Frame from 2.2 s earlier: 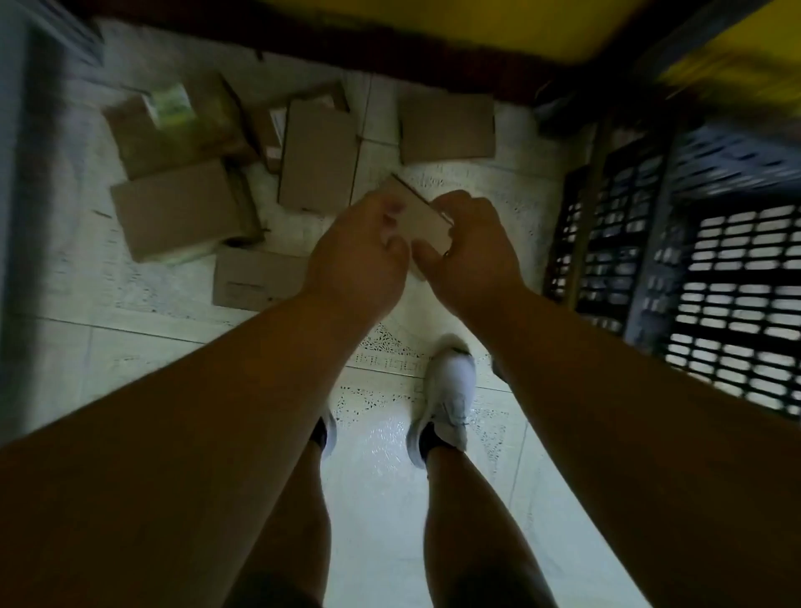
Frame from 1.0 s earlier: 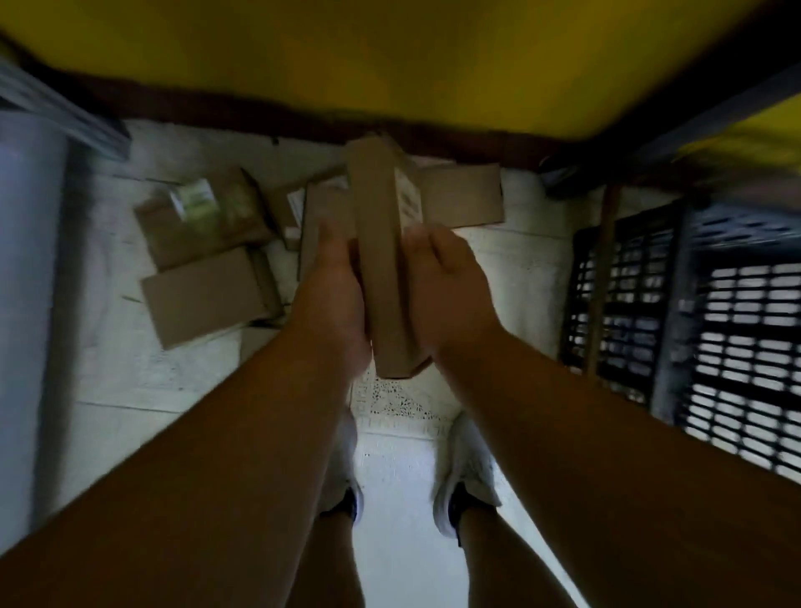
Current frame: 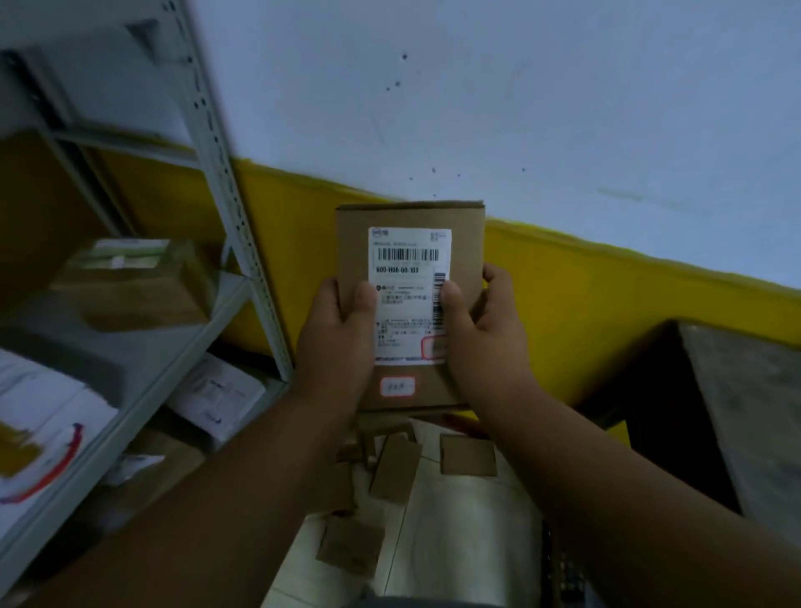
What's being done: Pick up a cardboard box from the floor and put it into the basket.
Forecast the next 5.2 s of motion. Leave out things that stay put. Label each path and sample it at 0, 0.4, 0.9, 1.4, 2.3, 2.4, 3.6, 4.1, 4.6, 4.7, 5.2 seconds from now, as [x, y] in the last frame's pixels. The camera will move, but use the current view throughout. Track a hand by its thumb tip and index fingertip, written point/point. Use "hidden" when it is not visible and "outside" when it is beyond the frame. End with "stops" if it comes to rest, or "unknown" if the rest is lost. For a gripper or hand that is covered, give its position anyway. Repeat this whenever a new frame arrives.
flat cardboard box with shipping label and two red-edged stickers: [411, 307] [447, 387] outside hidden hidden hidden hidden outside outside outside outside
left hand: [368, 278]/[375, 271] [392, 367]/[397, 357] outside unknown
right hand: [450, 283]/[468, 264] [488, 347]/[492, 318] outside unknown

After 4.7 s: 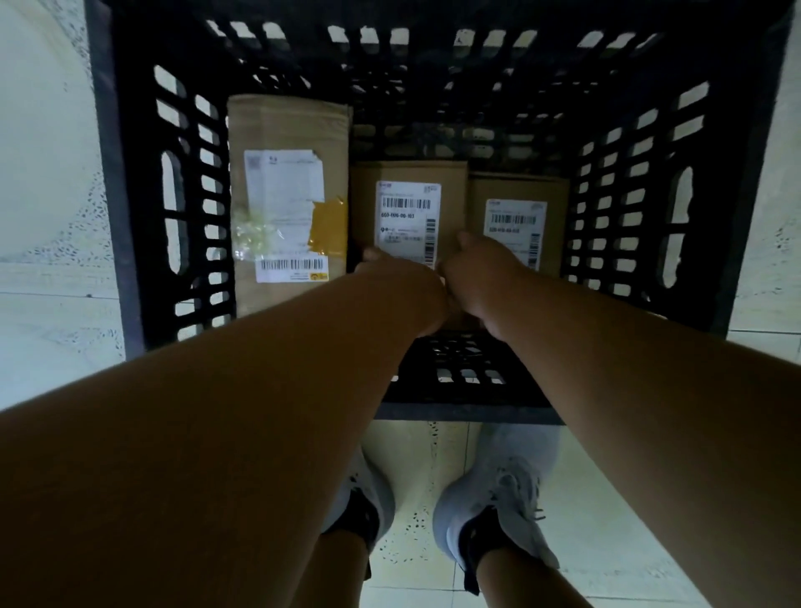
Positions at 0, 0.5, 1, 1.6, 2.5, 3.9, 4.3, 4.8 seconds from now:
flat cardboard box with shipping label and two red-edged stickers: [408, 236] [424, 269] stops
right hand: [450, 265]/[458, 252] [499, 216]/[493, 176] unknown

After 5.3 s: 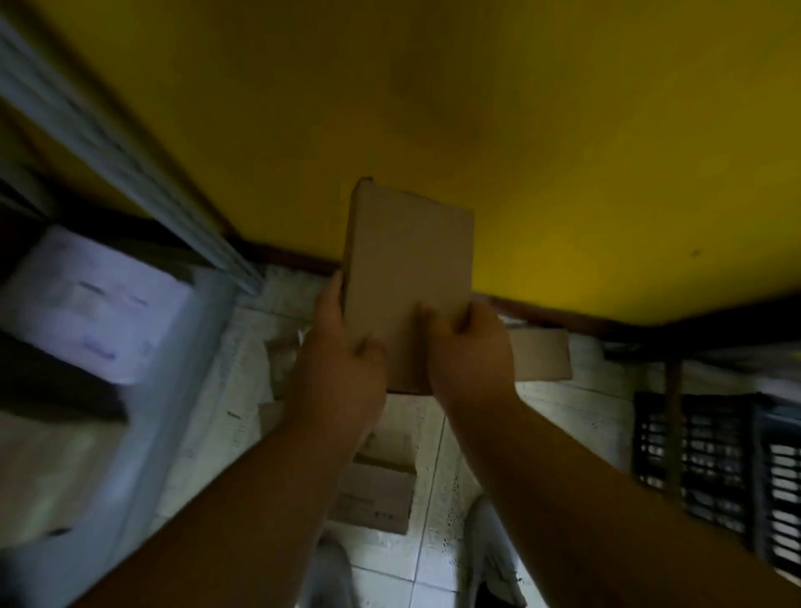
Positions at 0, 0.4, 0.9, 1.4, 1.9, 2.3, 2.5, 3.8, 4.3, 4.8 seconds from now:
flat cardboard box with white shipping label: [408, 286] hidden hidden hidden hidden hidden hidden hidden hidden outside

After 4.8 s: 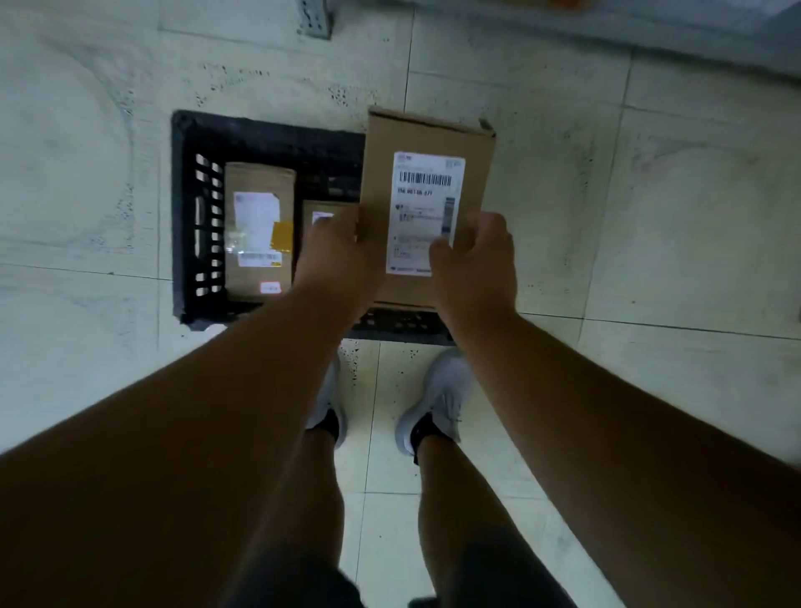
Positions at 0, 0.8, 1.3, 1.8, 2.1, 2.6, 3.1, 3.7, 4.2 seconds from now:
flat cardboard box with white shipping label: [422, 211] [399, 251] [401, 262] [401, 262] [401, 262] hidden hidden hidden hidden
left hand: [378, 221]/[390, 224] [375, 285]/[372, 276] [358, 234]/[370, 212] unknown
right hand: [441, 240]/[462, 224] [383, 272]/[402, 259] [393, 233]/[395, 197] unknown

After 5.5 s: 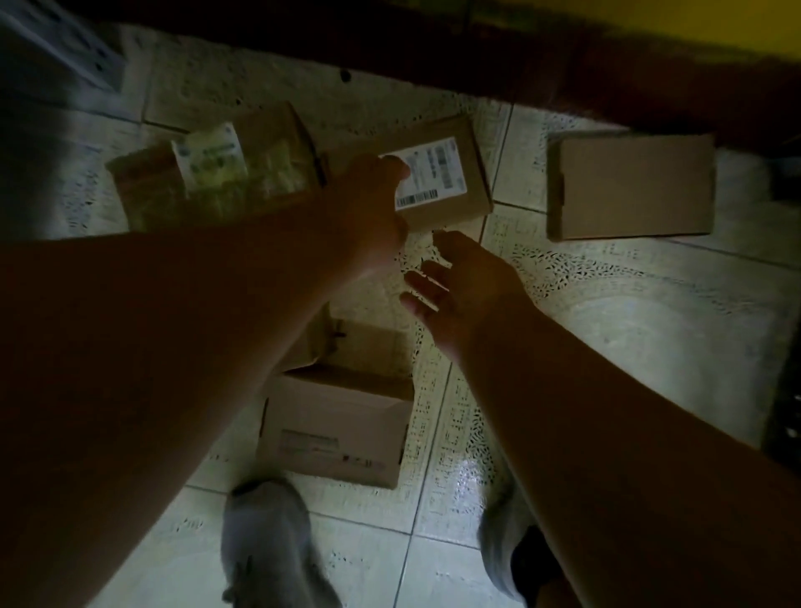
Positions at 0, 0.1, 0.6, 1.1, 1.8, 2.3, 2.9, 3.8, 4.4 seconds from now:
flat cardboard box with shipping label and tilted corner sticker: [413, 178] [415, 177] [426, 188] outside hidden hidden hidden hidden hidden
left hand: [395, 221]/[400, 160] [387, 208]/[393, 147] [388, 194]/[369, 143] unknown
right hand: [423, 240]/[428, 244] [424, 231]/[427, 241] [418, 221]/[418, 221] unknown

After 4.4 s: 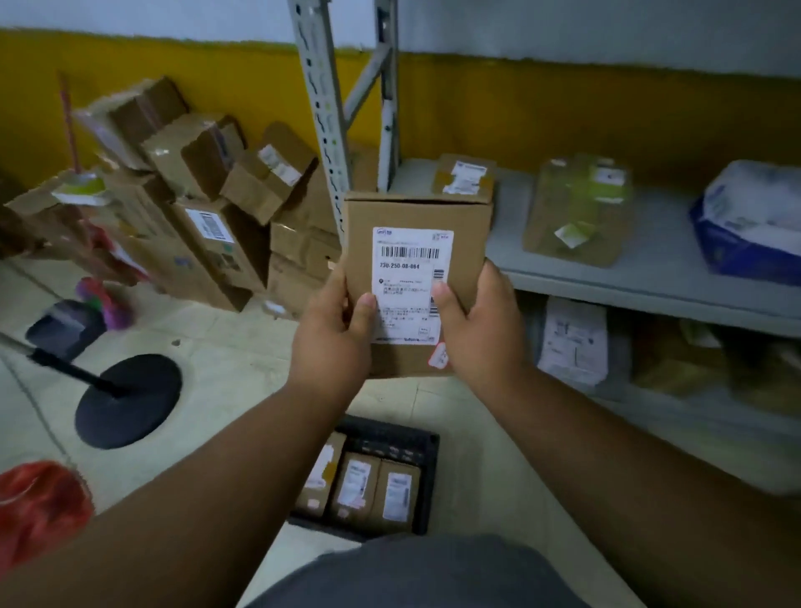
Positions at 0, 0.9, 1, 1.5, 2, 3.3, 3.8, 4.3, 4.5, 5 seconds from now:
flat cardboard box with shipping label and tilted corner sticker: [412, 283] [361, 453] [362, 461] [358, 479] [355, 477] hidden hidden hidden hidden hidden
left hand: [365, 291]/[362, 256] [338, 462]/[345, 453] [339, 467]/[348, 458] [345, 504]/[343, 497] [347, 489]/[350, 478] outside unknown
right hand: [439, 281]/[458, 270] [377, 460]/[383, 457] [375, 470]/[379, 469] [363, 490]/[365, 497] [358, 502]/[366, 488] outside unknown

